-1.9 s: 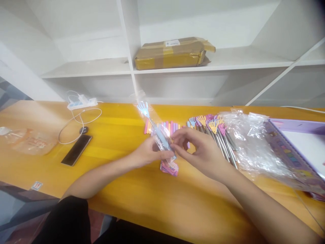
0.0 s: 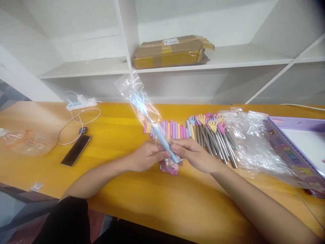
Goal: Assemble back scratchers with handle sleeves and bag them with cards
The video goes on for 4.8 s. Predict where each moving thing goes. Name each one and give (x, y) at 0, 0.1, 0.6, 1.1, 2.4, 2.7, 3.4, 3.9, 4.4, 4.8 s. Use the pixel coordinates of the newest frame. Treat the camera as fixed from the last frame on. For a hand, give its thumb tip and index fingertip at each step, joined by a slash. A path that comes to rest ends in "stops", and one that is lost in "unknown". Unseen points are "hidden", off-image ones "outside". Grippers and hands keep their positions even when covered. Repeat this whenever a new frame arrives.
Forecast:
blue back scratcher: (155, 129) (156, 127) (159, 127) (152, 135) (152, 170) (152, 172) (153, 179) (155, 180) (153, 184) (152, 186)
clear plastic bag: (151, 120) (152, 119) (158, 121) (151, 130) (153, 166) (153, 167) (153, 175) (155, 175) (154, 177) (153, 178)
pink printed card: hidden hidden hidden hidden (169, 161) (168, 159) (159, 146) (166, 142) (173, 131) (172, 134)
left hand: (171, 156)/(170, 167) (171, 155)/(170, 167) (167, 154)/(173, 168) (148, 122)/(151, 122) (159, 131)/(155, 136) (160, 129)/(156, 138) (160, 130)/(160, 144) (162, 141)/(164, 146) (162, 135)/(158, 149) (161, 134)/(160, 146)
right hand: (171, 147)/(171, 161) (171, 147)/(170, 161) (175, 148)/(175, 161) (167, 160)/(170, 166) (172, 164)/(174, 162) (170, 159)/(175, 159) (170, 147)/(162, 144) (177, 144)/(168, 139) (181, 133)/(178, 129) (178, 137)/(184, 135)

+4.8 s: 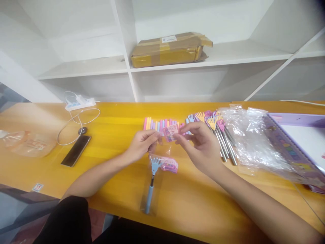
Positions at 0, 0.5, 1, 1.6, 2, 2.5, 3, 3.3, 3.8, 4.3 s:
blue back scratcher: (152, 184) (151, 186) (151, 188) (151, 186) (148, 185) (155, 182) (163, 177) stops
clear plastic bag: (153, 177) (152, 178) (152, 180) (152, 180) (149, 179) (156, 177) (164, 172) stops
pink printed card: (171, 133) (165, 136) (162, 142) (159, 149) (157, 152) (167, 148) (164, 138) (163, 140) (165, 139) (166, 139)
left hand: (159, 132)/(159, 144) (155, 129)/(156, 147) (156, 131)/(153, 149) (156, 130)/(165, 139) (157, 131)/(166, 140) (169, 145)/(170, 148) (170, 143)/(169, 146) (171, 145)/(168, 149) (167, 143)/(167, 148) (166, 140)/(162, 148)
right hand: (177, 135)/(182, 133) (173, 138)/(171, 135) (172, 141)/(165, 139) (168, 144)/(161, 143) (166, 150)/(158, 145) (174, 135)/(173, 130) (173, 140)/(169, 140) (172, 141)/(167, 142) (173, 148)/(169, 147) (165, 142)/(170, 144)

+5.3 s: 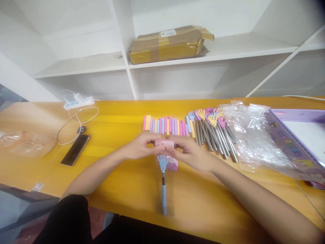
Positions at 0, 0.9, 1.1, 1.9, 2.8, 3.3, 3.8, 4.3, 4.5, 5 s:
blue back scratcher: (164, 184) (159, 183) (160, 182) (176, 171) hidden hidden hidden hidden hidden hidden
clear plastic bag: (164, 178) (160, 177) (161, 177) (175, 166) hidden hidden hidden hidden hidden hidden
pink printed card: (165, 145) (164, 143) (164, 143) (166, 133) hidden hidden hidden hidden hidden hidden
yellow-claw metal back scratcher: (220, 135) (220, 135) (220, 135) (220, 135) (220, 135) (220, 135) (220, 135) (220, 135) (220, 135) (227, 135)
left hand: (167, 150)/(161, 153) (166, 146)/(160, 150) (166, 147)/(162, 150) (168, 137)/(169, 136) (140, 131)/(141, 134) (144, 133)/(145, 137) (145, 134)/(146, 139) (145, 136)/(146, 140) (144, 134)/(146, 138) (145, 127)/(147, 119)
right hand: (165, 148)/(169, 155) (167, 146)/(168, 153) (166, 146)/(168, 153) (167, 160)/(167, 153) unknown

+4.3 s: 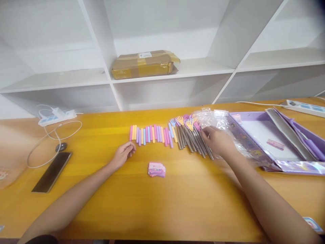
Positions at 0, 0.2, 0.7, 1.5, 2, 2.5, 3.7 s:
yellow-claw metal back scratcher: (196, 137) (196, 137) (200, 138) (204, 137) (208, 137) (221, 132) (176, 156)
yellow handle sleeve: (134, 132) (134, 132) (134, 132) (134, 132) (133, 133) (133, 137) (146, 163)
left hand: (132, 146)/(134, 151) (131, 145)/(133, 148) (132, 138)/(133, 129) (133, 145)/(135, 124) (134, 144)/(134, 124) (132, 144)/(134, 127) (149, 166)/(154, 158)
right hand: (202, 132)/(204, 136) (196, 137)/(201, 140) (197, 139)/(201, 140) (199, 138)/(203, 141) (201, 136)/(206, 139) (210, 129)/(218, 136) (179, 151)/(174, 155)

